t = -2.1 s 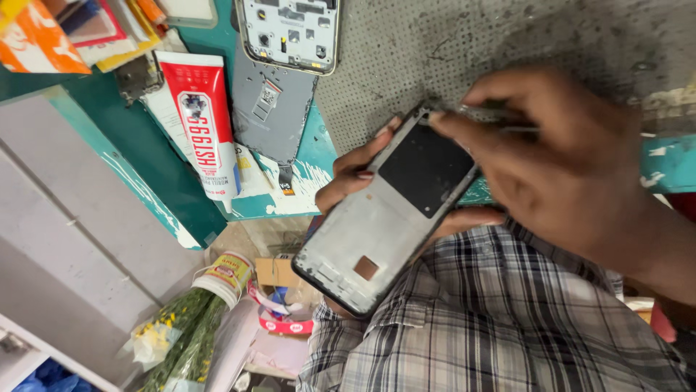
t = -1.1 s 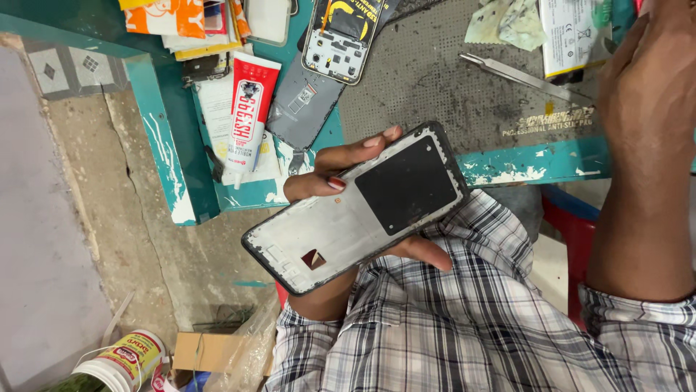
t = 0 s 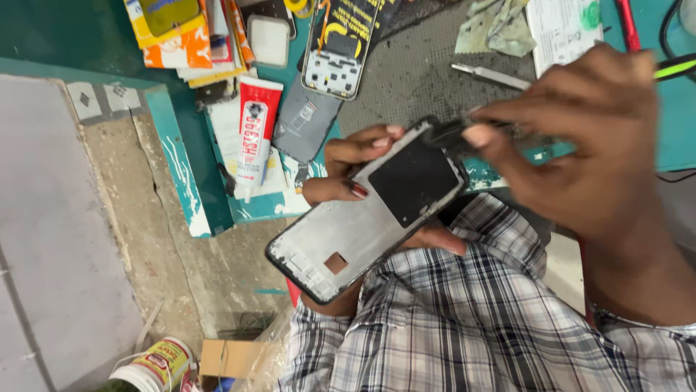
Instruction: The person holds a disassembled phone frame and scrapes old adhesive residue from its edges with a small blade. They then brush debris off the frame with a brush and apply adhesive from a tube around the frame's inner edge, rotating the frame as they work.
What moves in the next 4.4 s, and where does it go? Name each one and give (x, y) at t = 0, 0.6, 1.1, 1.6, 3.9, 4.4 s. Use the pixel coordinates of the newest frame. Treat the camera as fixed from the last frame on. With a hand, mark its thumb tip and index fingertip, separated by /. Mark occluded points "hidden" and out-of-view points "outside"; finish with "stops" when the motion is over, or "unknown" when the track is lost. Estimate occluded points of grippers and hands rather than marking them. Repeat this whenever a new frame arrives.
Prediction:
phone frame with black pad: (368, 211) (435, 142) (444, 191) (440, 190) (427, 197) (381, 156)
green and black toothbrush: (565, 106) (556, 103) (519, 134) (521, 117) hidden hidden
left hand: (459, 253)/(363, 180) (432, 135)/(407, 69) (438, 143)/(444, 131) (446, 155)/(445, 126) (442, 170)/(426, 133) (365, 125)/(346, 106)
right hand: (489, 127)/(499, 117) (503, 128)/(514, 149) (488, 158)/(505, 147) (466, 135)/(495, 66) (513, 94)/(541, 58) (603, 67)/(613, 67)

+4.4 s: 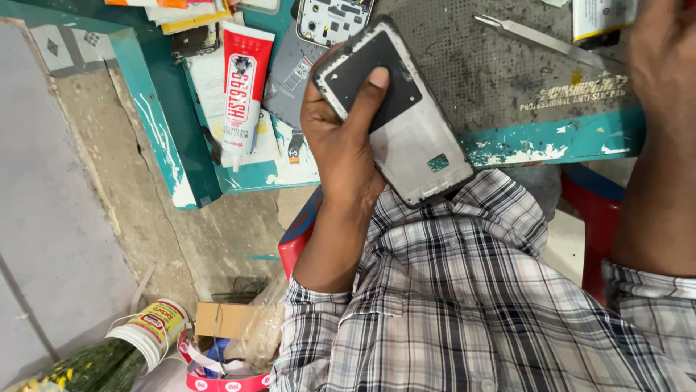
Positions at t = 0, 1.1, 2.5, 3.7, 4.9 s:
phone frame with black pad: (394, 114) (404, 109) (418, 130) (483, 55) (531, 76)
metal tweezers: (549, 42) (549, 42) (549, 42) outside (602, 56)
stained pale green cloth: (556, 3) (556, 3) (556, 3) (556, 3) outside
left hand: (379, 77)/(357, 54) (409, 117)/(376, 43) (409, 147)/(361, 65) (453, 62)/(400, 12) outside
right hand: (636, 23)/(645, 25) (486, 99)/(494, 89) (582, 82)/(578, 86) (595, 1)/outside (593, 64)/(601, 58)

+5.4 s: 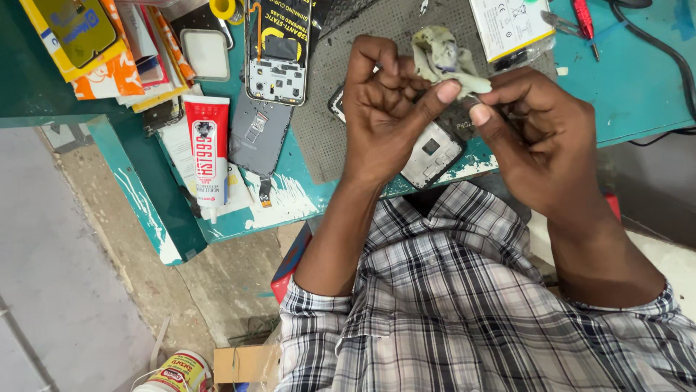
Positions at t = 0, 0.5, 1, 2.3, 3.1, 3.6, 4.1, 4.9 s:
phone frame with black pad: (419, 147) (419, 147) (392, 115) (355, 122) (358, 117) (353, 115) (350, 116) (347, 113)
metal tweezers: (478, 100) (501, 90) hidden hidden (447, 91) (438, 120) (437, 122) (428, 121)
stained pale green cloth: (446, 60) (391, 24) (453, 26) stops
left hand: (445, 91)/(400, 77) (381, 39)/(352, 18) (304, 117)/(320, 126) (385, 149)/(363, 112) (391, 151)/(367, 105) (393, 149)/(370, 108) stops
right hand: (475, 108)/(482, 105) (508, 111)/(505, 111) (409, 172)/(434, 122) (511, 92)/(490, 79) (444, 103)/(437, 99) (425, 139)/(425, 113) (423, 144)/(424, 119) (411, 147)/(409, 122)

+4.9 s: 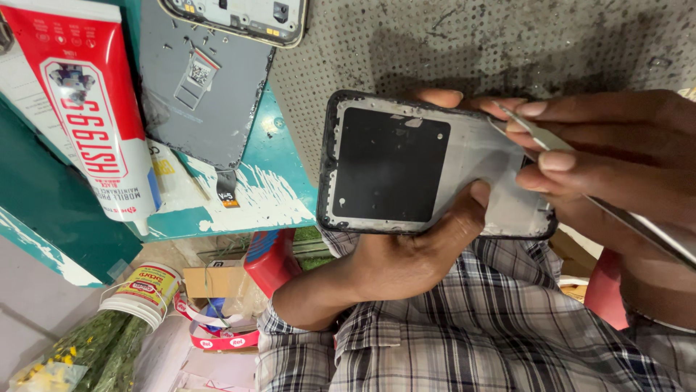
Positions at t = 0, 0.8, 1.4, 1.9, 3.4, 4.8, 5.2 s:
phone frame with black pad: (440, 167) (444, 169) (437, 175) (438, 178) (439, 210) (494, 111) (535, 91)
metal tweezers: (587, 180) (616, 175) (583, 212) (589, 222) (665, 9) outside (598, 149)
left hand: (486, 186)/(454, 111) (484, 190)/(453, 111) (478, 198)/(449, 126) (478, 201)/(449, 131) (456, 221)/(449, 148) (479, 51)/outside (662, 18)/outside
right hand: (508, 182)/(534, 157) (560, 221)/(563, 185) (548, 230)/(533, 199) (555, 246)/(534, 202) (630, 39)/outside outside (595, 167)/(584, 109)

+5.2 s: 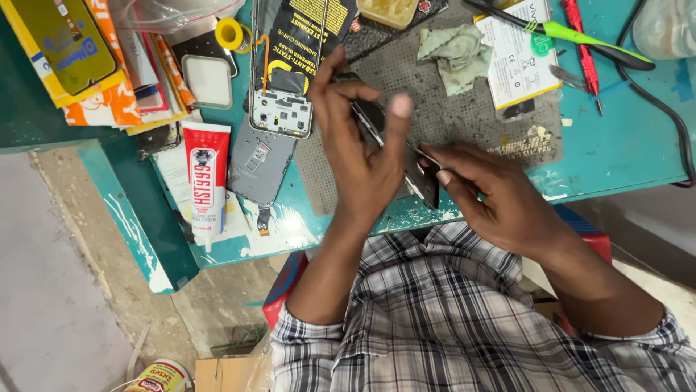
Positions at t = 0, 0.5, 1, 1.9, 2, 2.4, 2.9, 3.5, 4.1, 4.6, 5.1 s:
phone frame with black pad: (386, 136) (395, 137) (353, 160) (342, 195) (342, 196) (342, 195) (345, 193) (348, 185) (350, 158) (350, 167) (352, 168)
metal tweezers: (440, 167) (445, 167) (438, 175) (403, 196) (403, 197) (395, 199) (398, 199) (405, 199) (407, 180) (417, 196) (417, 187)
left hand: (416, 109)/(366, 86) (445, 202)/(375, 71) (399, 226)/(328, 126) (282, 181)/(271, 153) (281, 182)/(270, 155) (288, 179)/(274, 155) (293, 178)/(275, 155) (311, 170)/(282, 148) (355, 181)/(299, 135) (380, 210)/(321, 146) (384, 221)/(322, 142)
right hand: (444, 176)/(426, 148) (444, 182)/(427, 156) (438, 210)/(420, 179) (403, 224)/(397, 203) (403, 225)/(398, 204) (403, 231)/(394, 212) (399, 232)/(394, 211) (403, 225)/(396, 202) (397, 203)/(391, 177) (409, 221)/(401, 198) (404, 207)/(399, 183)

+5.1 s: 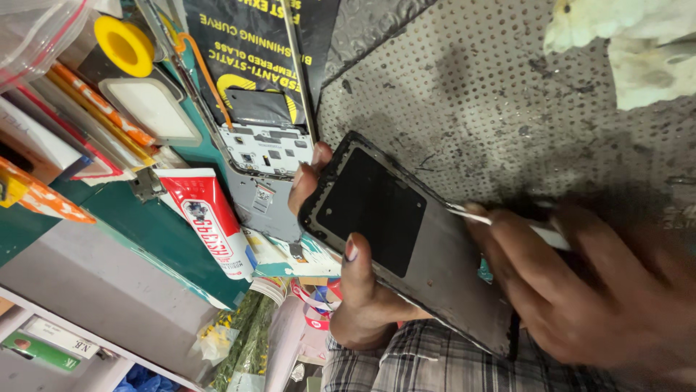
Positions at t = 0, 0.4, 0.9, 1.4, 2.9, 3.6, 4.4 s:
phone frame with black pad: (411, 246) (409, 245) (407, 247) (407, 248) (396, 255) stops
metal tweezers: (527, 230) (516, 212) (462, 182) (455, 187) (444, 195) (451, 197) (457, 202)
left hand: (469, 307)/(350, 250) (465, 306)/(352, 247) (342, 255)/(302, 186) (325, 257)/(313, 187) (356, 271)/(301, 196) (355, 263)/(301, 191) (352, 250)/(295, 183)
right hand: (502, 263)/(494, 222) (492, 252)/(491, 209) (479, 237)/(463, 192) (471, 252)/(458, 205) (446, 249)/(440, 210) (462, 258)/(441, 209) (461, 255)/(452, 211)

